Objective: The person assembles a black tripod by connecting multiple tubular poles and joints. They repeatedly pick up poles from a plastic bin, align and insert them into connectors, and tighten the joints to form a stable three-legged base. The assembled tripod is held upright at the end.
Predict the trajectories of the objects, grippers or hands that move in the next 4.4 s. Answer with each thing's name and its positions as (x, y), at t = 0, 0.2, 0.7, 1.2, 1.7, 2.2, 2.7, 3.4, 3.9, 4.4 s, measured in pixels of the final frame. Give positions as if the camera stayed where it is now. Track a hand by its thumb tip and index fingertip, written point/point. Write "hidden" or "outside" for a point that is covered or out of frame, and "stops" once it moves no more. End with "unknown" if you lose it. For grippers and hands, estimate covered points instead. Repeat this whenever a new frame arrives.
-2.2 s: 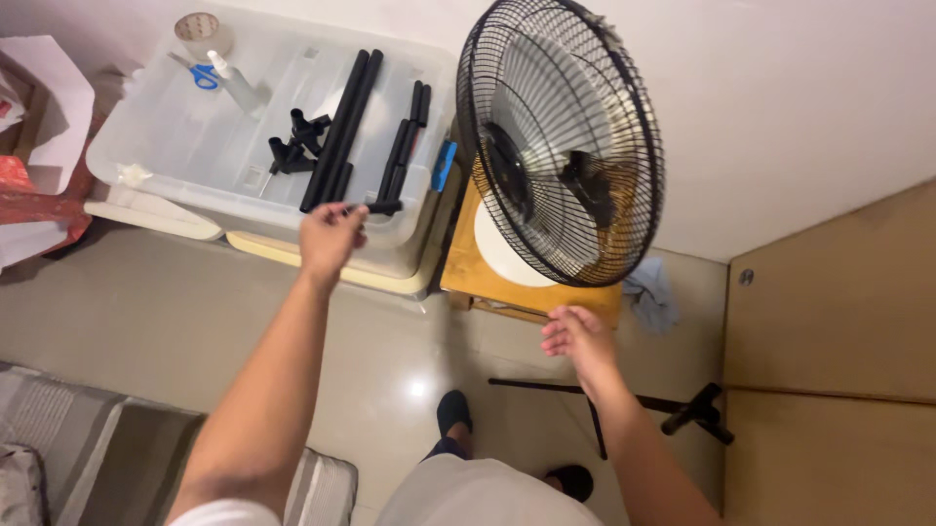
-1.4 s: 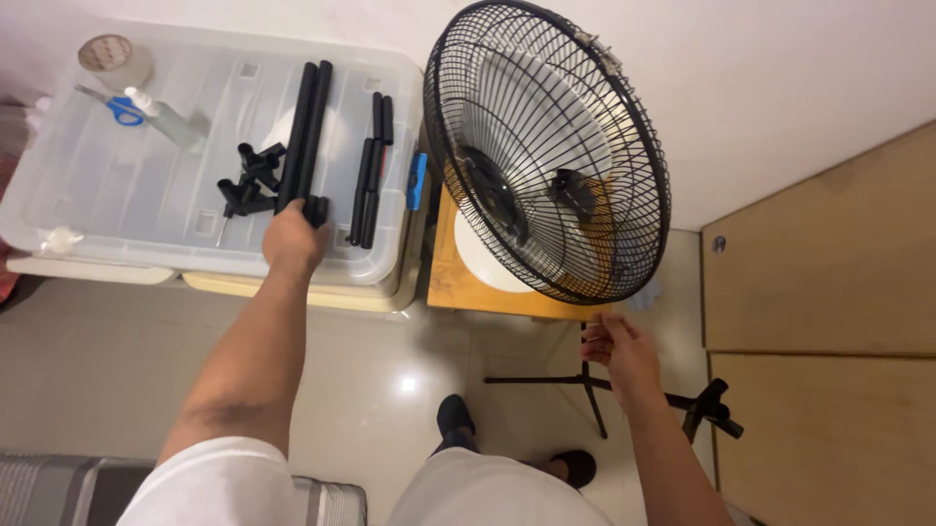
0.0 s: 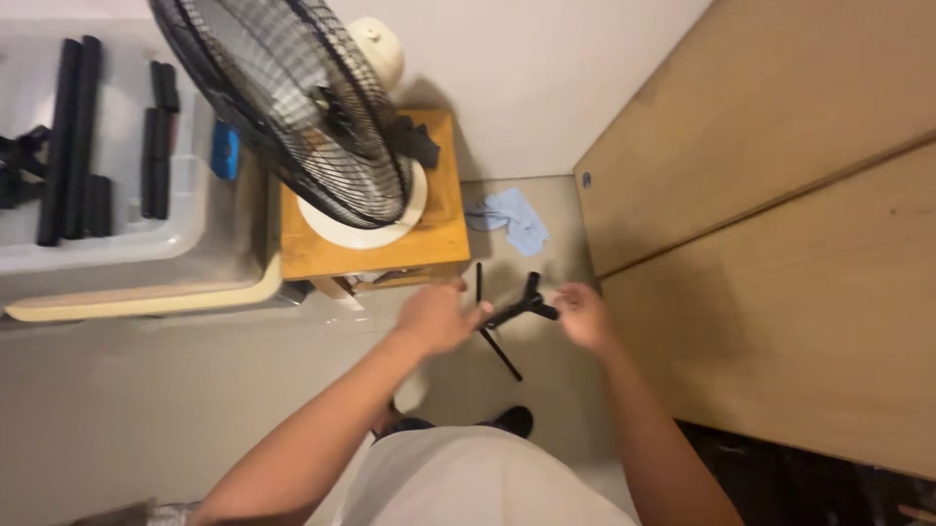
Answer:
left hand: (484, 309)/(456, 295) (504, 321)/(495, 309) (495, 331)/(493, 331) (509, 337)/(507, 333) (489, 347)/(498, 327) (494, 339)/(494, 324) (497, 341)/(497, 337) (510, 338)/(500, 338) (497, 333)/(501, 326) (484, 341)/(490, 339)
right hand: (558, 295)/(564, 291) (534, 298)/(539, 303) (517, 309)/(535, 337) (510, 312)/(525, 339) (509, 309)/(523, 334) (510, 312)/(522, 331) (505, 313)/(518, 333) (510, 309)/(523, 325) stops

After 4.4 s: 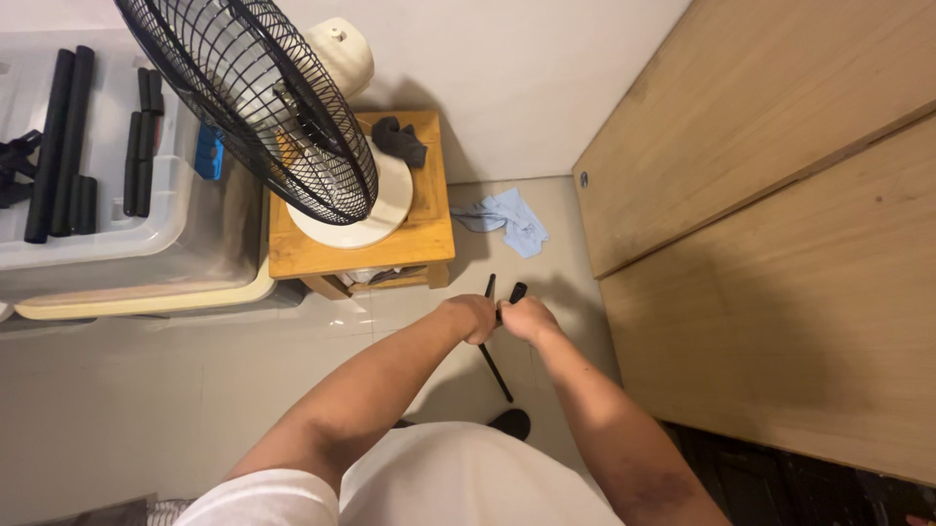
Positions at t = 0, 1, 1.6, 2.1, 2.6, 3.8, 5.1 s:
short black tube: hidden (435, 323) (399, 296) (289, 286) (134, 234) (100, 199) hidden
black pole with tripod legs: (484, 346) (484, 346) (484, 346) (484, 346) (484, 346) (484, 346) (490, 313)
left hand: (471, 332)/(478, 330) (437, 292)/(442, 298) (388, 309)/(387, 303) (290, 310)/(284, 307) (147, 247)/(143, 261) (128, 214)/(107, 221) (528, 320)/(515, 297)
right hand: (503, 303)/(513, 318) (462, 324)/(469, 286) (392, 291)/(401, 291) (322, 267)/(316, 276) (312, 267)/(312, 268) (327, 263)/(332, 269) (508, 283)/(516, 297)

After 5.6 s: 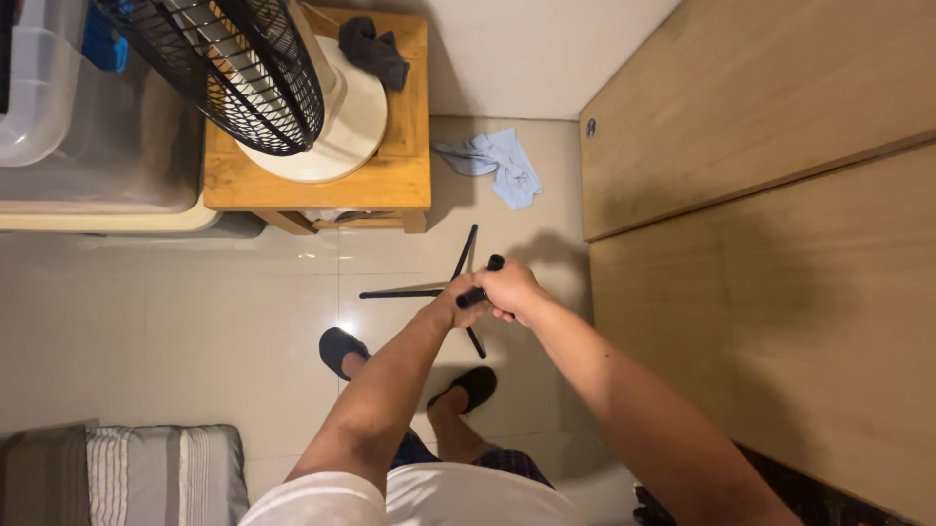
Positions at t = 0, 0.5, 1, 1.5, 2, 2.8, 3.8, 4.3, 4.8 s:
black multi-socket connector: (483, 285) (481, 288) (493, 300) (488, 305) (512, 294) (686, 251) (691, 225) (725, 238) (726, 220)
black pole with tripod legs: (452, 291) (453, 289) (457, 295) (452, 299) (457, 294) (560, 284) (539, 314) (549, 328) (548, 317)
left hand: (490, 298)/(501, 290) (489, 282)/(489, 289) (497, 294)/(500, 294) (488, 321)/(496, 304) (497, 311)/(499, 290) (602, 290)/(588, 296) (612, 293)/(595, 316) (621, 314)/(601, 334) (623, 300)/(606, 316)
right hand: (477, 276)/(475, 280) (474, 280)/(475, 283) (481, 294)/(485, 300) (487, 301)/(485, 306) (503, 286)/(502, 286) (718, 241)/(716, 212) (726, 203)/(705, 189) (751, 204)/(714, 205) (759, 187)/(729, 179)

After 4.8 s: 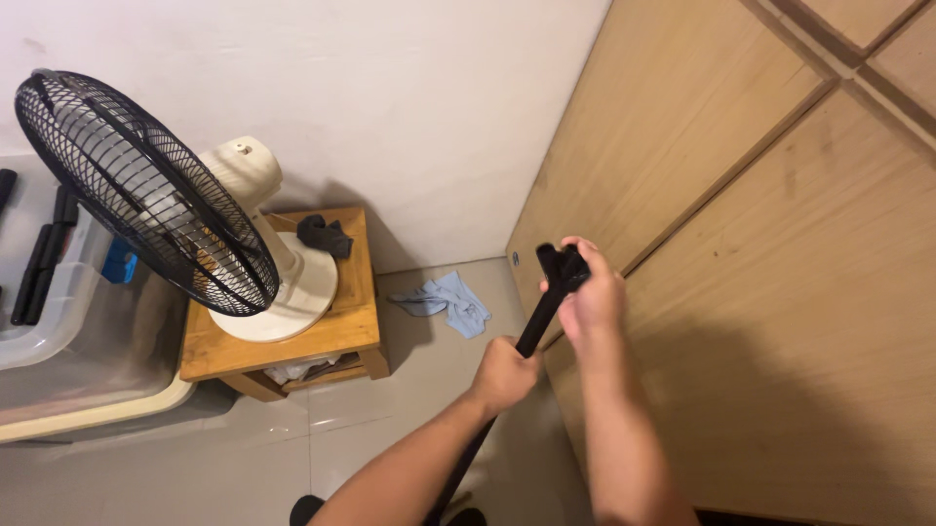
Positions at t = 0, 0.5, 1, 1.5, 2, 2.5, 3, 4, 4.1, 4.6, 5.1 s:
black multi-socket connector: (563, 267) (552, 272) (551, 274) (512, 269) (570, 244) (485, 266) (326, 323) (41, 299) (16, 308) outside outside
black pole with tripod legs: (500, 387) (508, 400) (486, 392) (475, 393) (458, 406) (429, 398) (367, 392) (201, 408) (193, 403) (162, 411) (206, 391)
left hand: (538, 350)/(530, 367) (538, 361)/(528, 382) (526, 359)/(511, 380) (514, 341)/(507, 365) (497, 359)/(487, 378) (463, 369)/(459, 385) (385, 379)/(386, 380) (214, 401)/(219, 407) (205, 401)/(212, 404) (176, 409)/(190, 397) (213, 397)/(213, 401)
right hand: (584, 243)/(565, 242) (572, 247)/(551, 252) (570, 252)/(548, 254) (544, 243)/(519, 245) (601, 212)/(581, 217) (504, 240)/(489, 238) (344, 290)/(337, 290) (77, 276)/(100, 293) (54, 284)/(75, 291) (10, 333)/(29, 320) (137, 315)/(138, 322)

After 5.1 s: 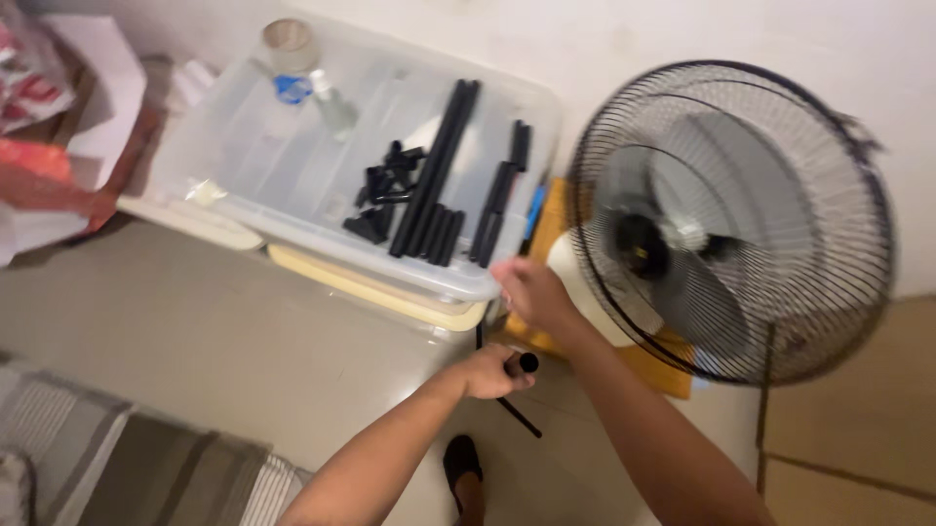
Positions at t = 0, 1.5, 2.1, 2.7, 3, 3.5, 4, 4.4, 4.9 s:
black pole with tripod legs: (516, 368) outside (758, 504) (738, 500) (792, 522) outside (805, 525) (798, 519) (795, 519)
left hand: (529, 382)/(514, 378) outside/(711, 472) (723, 508)/(702, 435) outside/(730, 504) outside/(790, 521) outside outside outside outside
right hand: (502, 274)/(494, 276) outside outside outside outside outside outside/(899, 503) outside/(892, 500) outside/(881, 503)

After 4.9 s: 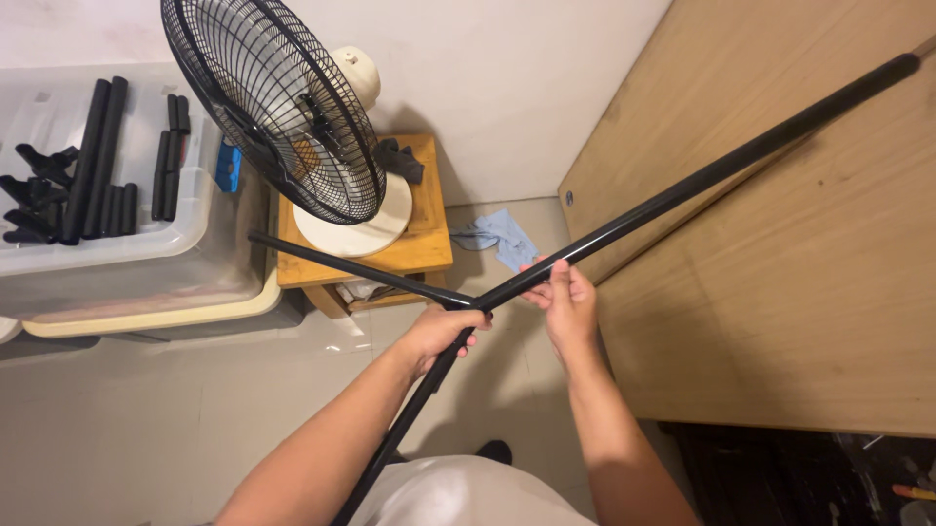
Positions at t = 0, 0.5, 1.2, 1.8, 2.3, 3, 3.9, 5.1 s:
black pole with tripod legs: (481, 304) (481, 308) (481, 313) (478, 311) (483, 312) (500, 327) (500, 330) (493, 325)
left hand: (488, 322)/(488, 320) (488, 329)/(486, 324) (488, 331)/(484, 324) (486, 327)/(482, 324) (492, 330)/(488, 328) (503, 342)/(504, 345) (503, 347)/(507, 353) (498, 344)/(493, 342)
right hand: (563, 261)/(540, 261) (539, 256)/(544, 280) (521, 270)/(521, 293) (519, 267)/(521, 286) (526, 266)/(522, 285) (535, 272)/(536, 299) (540, 275)/(539, 305) (525, 277)/(527, 302)

